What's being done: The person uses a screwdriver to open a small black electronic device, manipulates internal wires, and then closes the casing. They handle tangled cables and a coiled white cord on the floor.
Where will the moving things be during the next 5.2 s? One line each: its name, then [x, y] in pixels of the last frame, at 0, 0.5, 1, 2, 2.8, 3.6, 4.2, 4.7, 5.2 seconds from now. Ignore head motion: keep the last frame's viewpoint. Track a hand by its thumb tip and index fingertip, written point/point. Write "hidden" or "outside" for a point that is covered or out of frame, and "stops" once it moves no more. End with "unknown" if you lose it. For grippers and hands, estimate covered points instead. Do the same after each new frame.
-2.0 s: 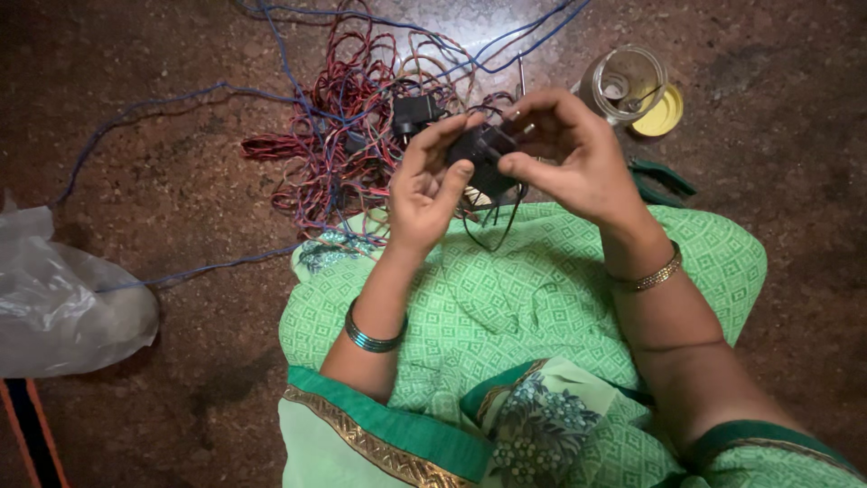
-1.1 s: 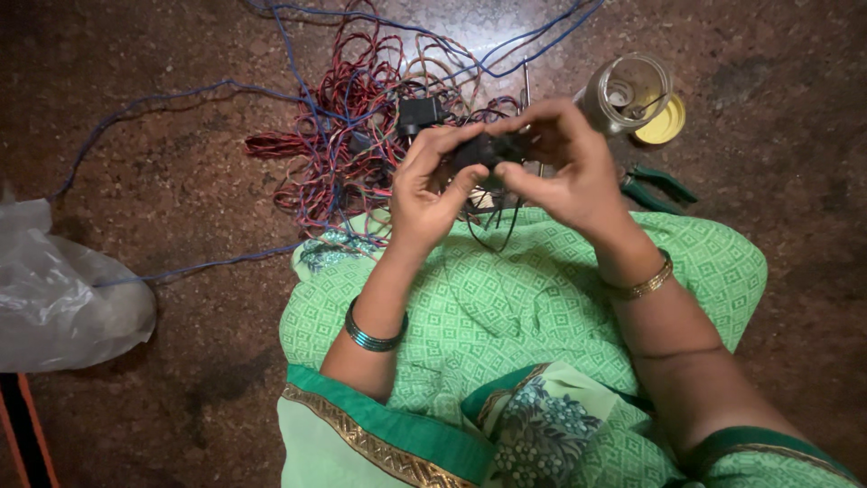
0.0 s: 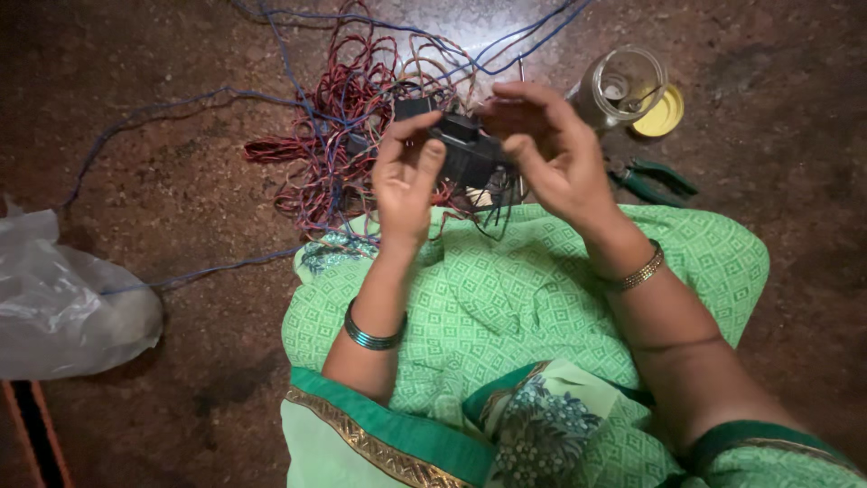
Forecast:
black power adapter: [465, 152] [460, 148] [451, 147] [466, 164] [476, 175] [474, 146] stops
left hand: [437, 143]/[432, 117] [439, 143]/[422, 112] [447, 169]/[420, 118] [466, 204]/[450, 141] [436, 201]/[454, 140] [472, 157]/[457, 117] [472, 158]/[459, 118] [470, 161]/[456, 123] [472, 165]/[458, 125]
right hand: [500, 143]/[504, 93] [469, 175]/[480, 123] [476, 191]/[491, 114] [469, 195]/[474, 142] [538, 143]/[529, 82] [494, 151]/[492, 109] [492, 156]/[487, 115] [492, 160]/[486, 121] [490, 166]/[487, 124]

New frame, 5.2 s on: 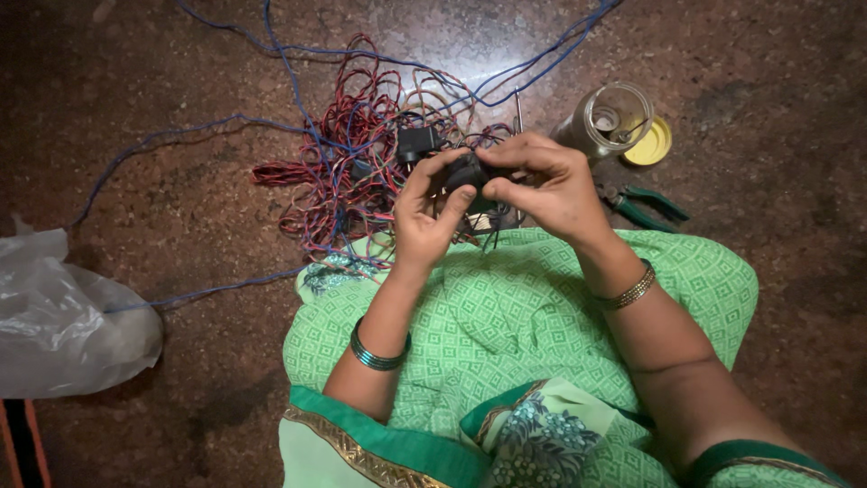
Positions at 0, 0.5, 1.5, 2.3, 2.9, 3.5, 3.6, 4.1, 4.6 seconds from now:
black power adapter: [469, 178] [470, 175] [468, 178] [467, 180] [461, 202] [450, 210] [450, 204] [445, 202] [445, 209]
left hand: [472, 190]/[458, 154] [473, 187]/[455, 152] [476, 195]/[461, 157] [472, 194]/[457, 156] [429, 192]/[442, 177] [429, 202]/[439, 187] [407, 178]/[428, 171] [409, 174]/[439, 171] [415, 181]/[434, 177]
right hand: [489, 192]/[486, 153] [484, 188]/[483, 150] [489, 195]/[487, 157] [488, 197]/[486, 161] [463, 218]/[465, 189] [461, 228]/[461, 195] [467, 217]/[460, 173] [471, 216]/[453, 204] [464, 230]/[454, 210]

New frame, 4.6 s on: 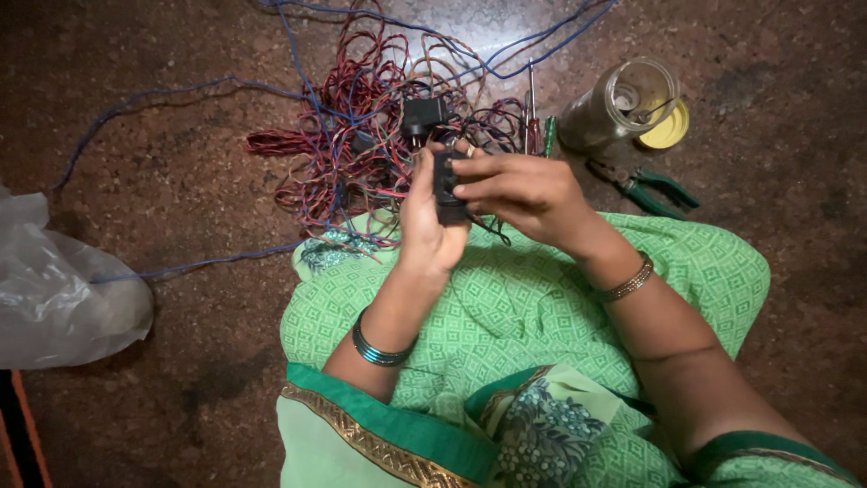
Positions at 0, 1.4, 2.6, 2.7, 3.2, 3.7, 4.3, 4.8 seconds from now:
black power adapter: [451, 186] [493, 164] [490, 184] [489, 183] [490, 182] [487, 166] [466, 159] [461, 160]
left hand: [419, 154]/[439, 151] [489, 180]/[474, 139] [494, 205]/[478, 157] [494, 203]/[478, 156] [494, 204]/[474, 156] [485, 187]/[476, 142] [434, 154]/[427, 132] [432, 153]/[423, 136]
right hand: [472, 209]/[461, 188] [515, 173]/[532, 138] [515, 200]/[539, 171] [515, 199]/[538, 169] [514, 198]/[536, 172] [506, 179]/[531, 135] [472, 200]/[487, 131] [477, 204]/[491, 130]

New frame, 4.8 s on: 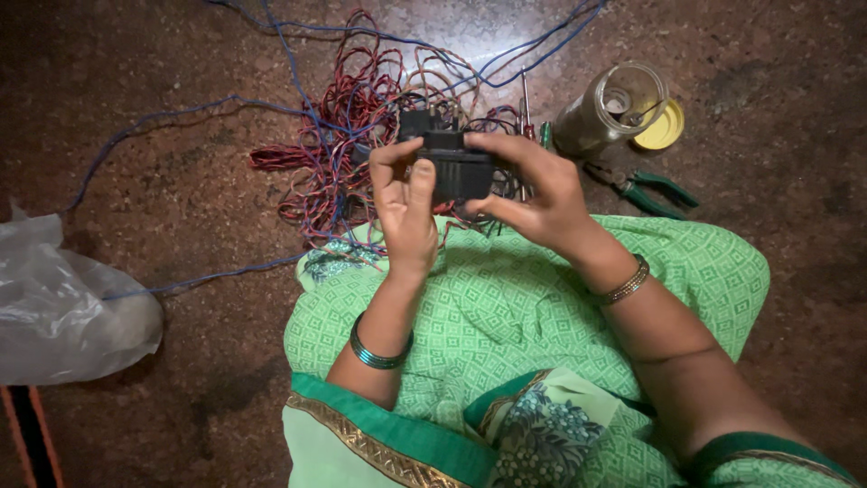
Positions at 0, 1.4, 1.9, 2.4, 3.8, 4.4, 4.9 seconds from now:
black power adapter: [452, 169] [432, 179] [461, 175] [463, 161] [471, 169] [473, 175] [477, 181]
left hand: [424, 164]/[415, 146] [414, 172]/[403, 153] [477, 188]/[449, 140] [476, 175]/[451, 132] [460, 171]/[456, 171] [469, 177]/[463, 173] [480, 185]/[469, 181]
right hand: [469, 212]/[479, 140] [444, 222]/[460, 165] [488, 192]/[496, 129] [485, 180]/[502, 130] [511, 160]/[505, 110] [511, 166]/[506, 119] [520, 170]/[512, 123]

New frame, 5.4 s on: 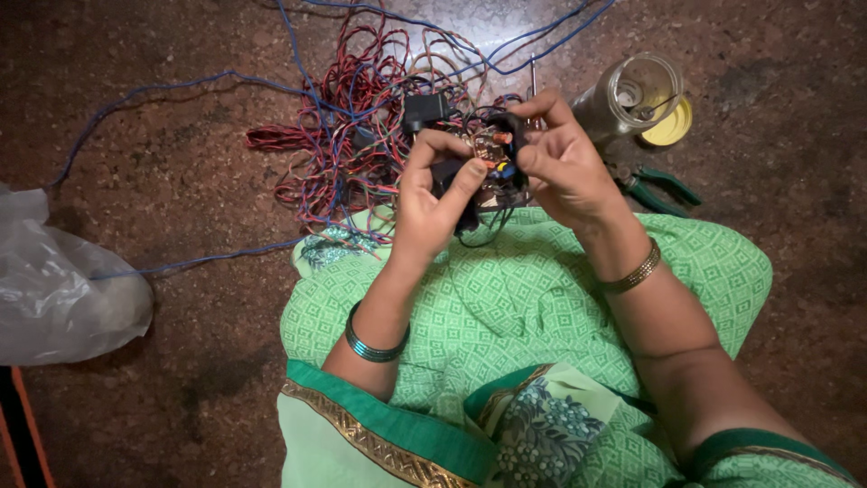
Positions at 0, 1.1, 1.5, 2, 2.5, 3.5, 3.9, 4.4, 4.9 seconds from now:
left hand: [479, 167]/[465, 154] [424, 160]/[442, 130] [501, 185]/[474, 154] [500, 183]/[469, 155] [452, 186]/[437, 131] [477, 187]/[471, 165] [475, 170]/[465, 177] [374, 146]/[420, 127] [421, 152]/[433, 131]
right hand: [524, 155]/[520, 109] [526, 143]/[526, 109] [531, 139]/[533, 103] [524, 145]/[527, 107] [524, 147]/[527, 105] [522, 153]/[529, 110] [518, 163]/[522, 114] [514, 162]/[517, 117] [475, 186]/[495, 143]

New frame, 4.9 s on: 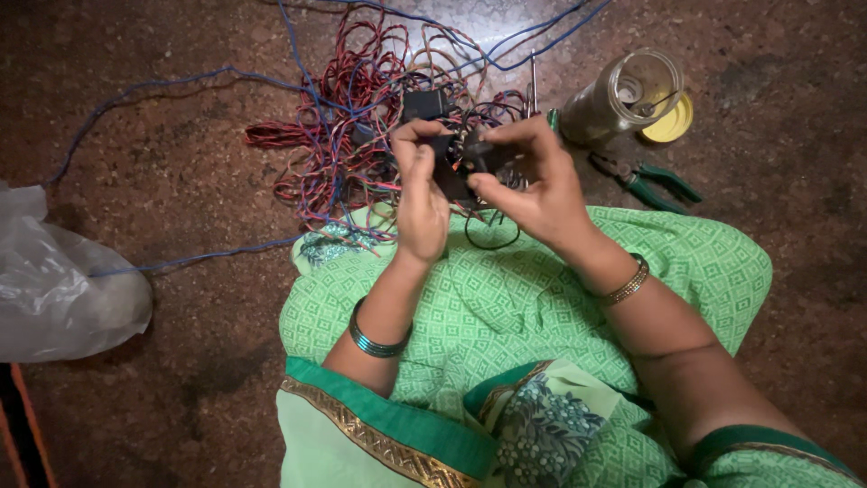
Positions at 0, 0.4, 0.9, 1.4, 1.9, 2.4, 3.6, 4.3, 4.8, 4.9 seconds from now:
black power adapter: [465, 165] [464, 167] [468, 169] [467, 170] [467, 171] [446, 169] [444, 174] [435, 179] stops
left hand: [421, 149]/[433, 128] [436, 159]/[444, 137] [438, 162]/[444, 140] [449, 152]/[455, 133] [452, 150]/[455, 131] [413, 149]/[419, 132] [410, 150]/[425, 134] stops
right hand: [475, 184]/[495, 141] [471, 192]/[487, 148] [490, 189]/[485, 142] [489, 180]/[497, 129] [483, 172]/[485, 128] [469, 208]/[480, 173] [447, 218]/[454, 173] [447, 231]/[455, 177] [445, 222]/[453, 180] [444, 223]/[452, 181]

